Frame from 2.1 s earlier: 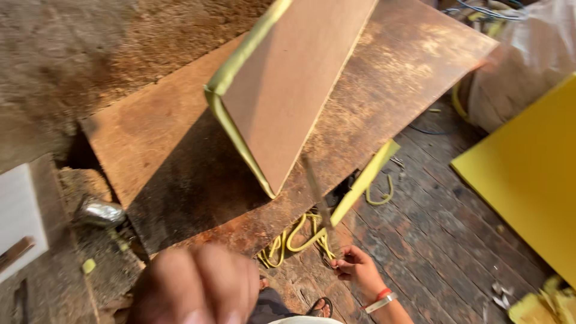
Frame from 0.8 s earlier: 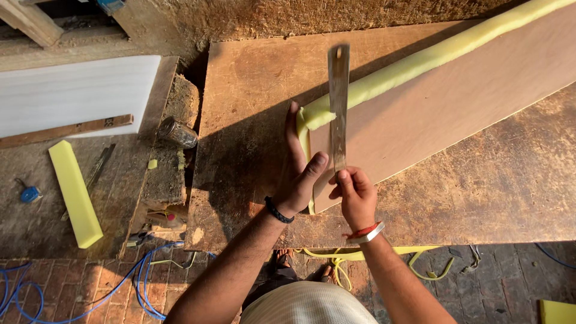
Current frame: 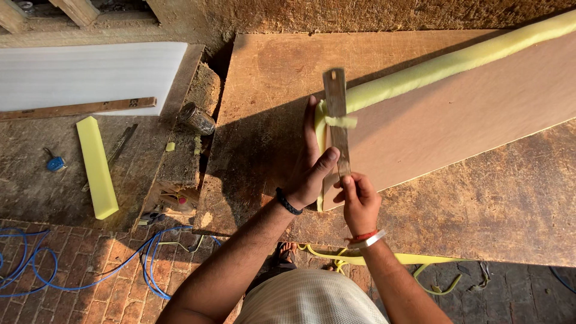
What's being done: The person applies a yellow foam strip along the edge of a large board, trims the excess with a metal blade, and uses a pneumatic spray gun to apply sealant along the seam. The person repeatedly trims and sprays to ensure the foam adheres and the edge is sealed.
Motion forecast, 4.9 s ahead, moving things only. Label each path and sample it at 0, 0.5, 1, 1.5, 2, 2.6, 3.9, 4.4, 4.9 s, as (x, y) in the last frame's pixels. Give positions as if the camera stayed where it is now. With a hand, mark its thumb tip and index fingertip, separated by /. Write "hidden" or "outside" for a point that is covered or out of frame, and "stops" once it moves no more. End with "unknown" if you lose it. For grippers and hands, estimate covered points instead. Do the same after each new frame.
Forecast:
flat metal blade: (338, 126) (346, 144) (376, 126) (377, 140) (389, 143) (413, 144) (405, 151) (421, 228) (470, 221)
small yellow foam offcut: (341, 121) (341, 121) (304, 133) hidden hidden hidden hidden hidden hidden
left hand: (330, 152)/(310, 101) (321, 152)/(316, 108) (306, 124)/(309, 120) (314, 156)/(290, 110) (336, 114)/(319, 80) (336, 114)/(335, 111) (322, 139)/(352, 123) (335, 162)/(360, 125) (346, 204)/(348, 186)
right hand: (346, 174)/(343, 173) (354, 187)/(349, 186) (363, 187)/(356, 187) (349, 194)/(347, 193) (365, 202)/(364, 200) (494, 239)/(470, 227) (436, 308)/(446, 283) (369, 287)/(379, 279) (388, 277)/(392, 271)

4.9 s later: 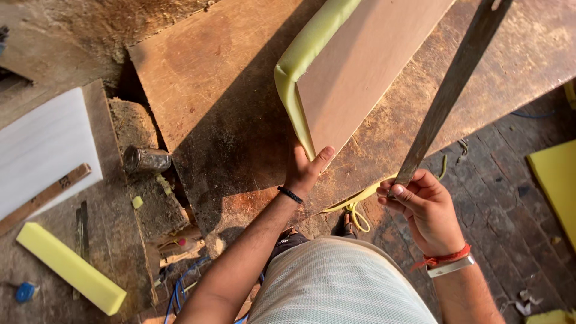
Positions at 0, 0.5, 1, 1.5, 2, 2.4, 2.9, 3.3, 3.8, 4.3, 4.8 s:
flat metal blade: (447, 95) (417, 79) (405, 90) (314, 132) (227, 152) (194, 136) stops
metal pneumatic spray gun: (150, 160) (150, 160) (150, 160) (150, 160) (150, 160) (150, 160) (151, 156) (125, 163) (135, 273) (347, 205) (419, 164)
left hand: (331, 146)/(321, 130) (303, 85)/(266, 77) (290, 73)/(236, 61) (244, 180)/(246, 168) (197, 211)/(208, 212) (153, 199)/(162, 203) (170, 148)/(131, 138) (156, 161)/(103, 145) (197, 266)/(116, 209) (315, 303)/(263, 182) (289, 99)/(280, 83)
right hand: (400, 186)/(401, 179) (404, 166)/(403, 159) (399, 169)/(398, 160) (346, 183)/(344, 175) (260, 185)/(258, 180) (224, 168)/(226, 166) (261, 216)/(262, 214) (253, 234)/(256, 230) (234, 262)/(234, 231) (325, 247)/(343, 218) (369, 213)/(374, 177)

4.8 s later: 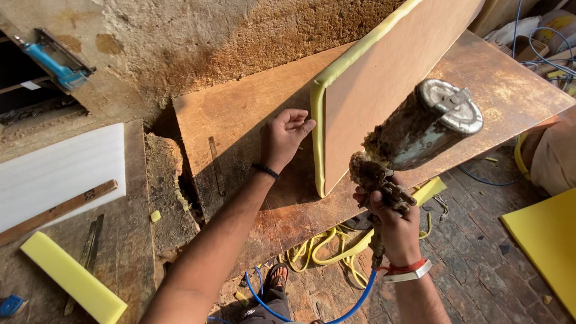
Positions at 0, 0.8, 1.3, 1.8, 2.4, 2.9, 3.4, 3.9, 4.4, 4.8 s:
metal pneumatic spray gun: (403, 151) (386, 118) (378, 114) (383, 117) (388, 112) (394, 121) (396, 126) (401, 130) (403, 151) (402, 191)
left hand: (313, 123)/(306, 115) (323, 119)/(320, 118) (314, 114)/(312, 113) (316, 116)/(314, 115) (349, 151)/(321, 113) (337, 158)/(312, 115) (337, 149)/(314, 109) (347, 93)/(352, 99) (323, 151)/(320, 130) (323, 199)/(317, 179)
right hand: (374, 192)/(375, 171) (361, 161)/(364, 148) (351, 159)/(355, 147) (352, 162)/(356, 152) (359, 142)/(369, 129) (365, 148)/(373, 136) (367, 155)/(374, 144) (370, 159)/(379, 147) (372, 178)/(379, 167) (373, 215)/(379, 205)

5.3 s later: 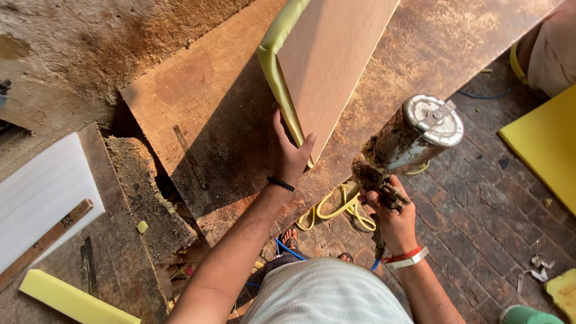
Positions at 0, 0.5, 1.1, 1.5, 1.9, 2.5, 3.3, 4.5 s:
metal pneumatic spray gun: (396, 162) (387, 147) (362, 112) (344, 104) (348, 102) (349, 102) (356, 92) (392, 120)
left hand: (313, 133)/(279, 107) (290, 107)/(272, 91) (281, 104)/(279, 101) (284, 106)/(282, 104) (282, 107)/(281, 105) (282, 109)/(281, 106) (290, 110)/(290, 115) (301, 152)/(309, 132)
right hand: (369, 192)/(372, 180) (363, 182)/(364, 170) (339, 155)/(340, 141) (326, 147)/(330, 138) (327, 146)/(332, 137) (326, 148)/(330, 136) (339, 132)/(344, 117) (359, 156)/(363, 142)

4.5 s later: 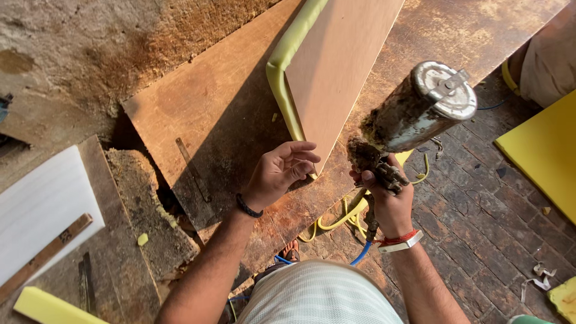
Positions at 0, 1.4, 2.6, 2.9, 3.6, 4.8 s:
metal pneumatic spray gun: (398, 137) (155, 195) (153, 187) stops
left hand: (308, 167)/(315, 147) (211, 226)/(204, 217) (279, 143)/(278, 128) (281, 89)/(278, 73) (269, 62)/(287, 43) (289, 145)/(273, 132)
right hand: (364, 171)/(368, 156) (197, 262)/(210, 234) (358, 240)/(349, 230) (362, 196)/(355, 185) (349, 108)/(347, 95) (371, 127)/(360, 125)

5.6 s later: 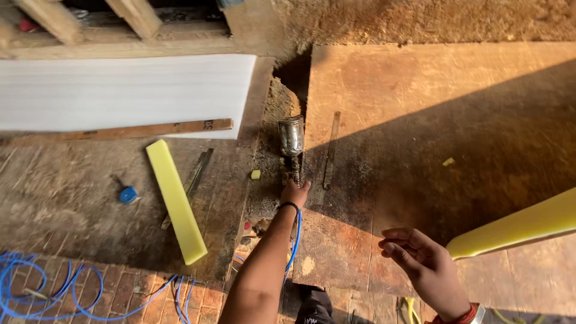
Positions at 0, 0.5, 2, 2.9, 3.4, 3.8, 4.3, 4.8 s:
metal pneumatic spray gun: (292, 148) (293, 138) outside outside outside outside outside outside
left hand: (312, 177)/(295, 178) (305, 175)/(295, 176) outside outside outside outside outside outside
right hand: (393, 246)/(387, 234) (387, 267)/(389, 257) outside outside outside outside outside outside

